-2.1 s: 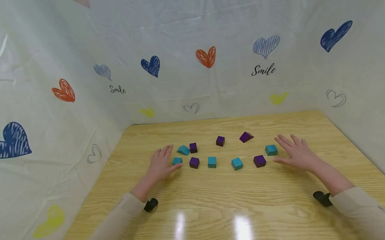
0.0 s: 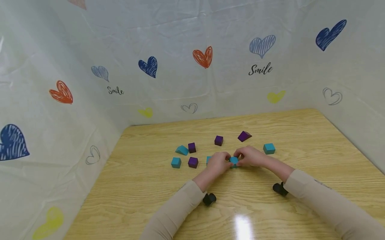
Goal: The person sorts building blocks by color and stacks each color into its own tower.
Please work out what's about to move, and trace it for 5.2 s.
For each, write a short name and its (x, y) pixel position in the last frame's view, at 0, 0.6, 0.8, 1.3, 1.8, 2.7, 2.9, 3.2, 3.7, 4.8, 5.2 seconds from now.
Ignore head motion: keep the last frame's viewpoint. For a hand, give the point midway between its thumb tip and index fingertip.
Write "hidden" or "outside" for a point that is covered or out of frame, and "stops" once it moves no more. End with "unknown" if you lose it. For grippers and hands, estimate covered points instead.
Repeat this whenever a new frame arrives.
teal cube block: (208, 160) hidden hidden hidden hidden (211, 162) (211, 161) (211, 162) (214, 162) (222, 161) (222, 161)
left hand: (231, 162) (228, 160) (227, 160) (227, 159) (227, 159) (209, 161) (209, 162) (209, 162) (212, 162) (220, 161) (221, 161)

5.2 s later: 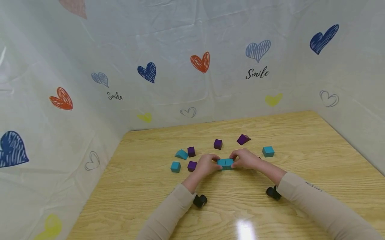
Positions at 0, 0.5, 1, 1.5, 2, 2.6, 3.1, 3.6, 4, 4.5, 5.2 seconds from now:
teal cube block: (268, 151) (268, 151) (268, 151) (268, 151) (268, 151) (268, 151) (268, 151) (267, 152) (262, 150) (250, 150) (232, 157)
right hand: (230, 164) (230, 164) (230, 164) (239, 149) (266, 147) (269, 151) (270, 152) (269, 153) (265, 150) (252, 150) (233, 157)

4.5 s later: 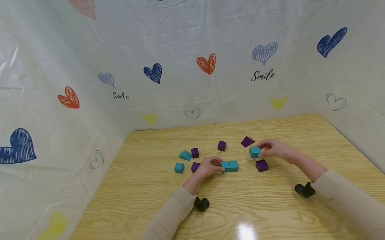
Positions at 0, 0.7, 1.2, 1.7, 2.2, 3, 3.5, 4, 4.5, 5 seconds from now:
teal cube block: (255, 152) (237, 158) (234, 161) stops
left hand: (223, 167) (223, 166) (223, 166) (223, 166) (223, 166) (222, 166) (223, 165) (212, 153) (180, 156) (176, 166)
right hand: (257, 153) (238, 159) (235, 162) (235, 162) (235, 164) (235, 166) (234, 161) stops

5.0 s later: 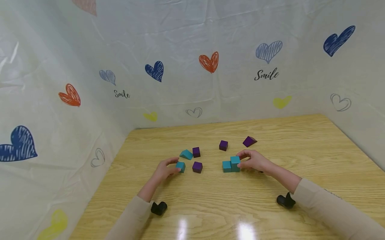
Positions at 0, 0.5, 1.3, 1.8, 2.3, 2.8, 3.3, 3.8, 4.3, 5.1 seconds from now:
teal cube block: (181, 167) (180, 167) (180, 164) (195, 158) (213, 158) (223, 160) (226, 162) stops
left hand: (177, 165) (177, 167) (177, 164) (193, 158) (212, 157) (222, 159) (225, 161) (226, 162) (226, 163) (219, 153)

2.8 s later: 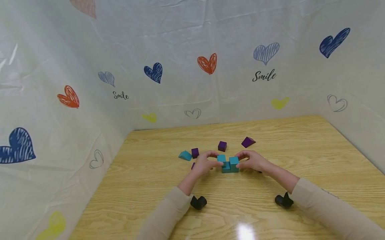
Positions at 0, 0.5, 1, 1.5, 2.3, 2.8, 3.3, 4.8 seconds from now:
teal triangular block: (185, 155) (185, 155) (185, 155) (185, 155) (185, 155) (185, 155) (187, 155) (203, 150)
left hand: (221, 160) (224, 162) (225, 162) (225, 163) (218, 154) (188, 145) (182, 154) (199, 150)

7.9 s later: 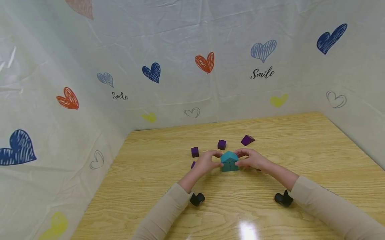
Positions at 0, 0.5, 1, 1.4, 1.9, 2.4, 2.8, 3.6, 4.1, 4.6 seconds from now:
purple cube block: (193, 165) (193, 165) (193, 165) (193, 165) (195, 166) (200, 176) (207, 181) (210, 181) stops
left hand: (223, 160) (206, 152) (195, 157) (192, 166) (193, 167) (197, 179) (204, 183) stops
right hand: (234, 160) (247, 144) (246, 142) (205, 159) (194, 167) (199, 177) (206, 182) (209, 182) (210, 182) (215, 169)

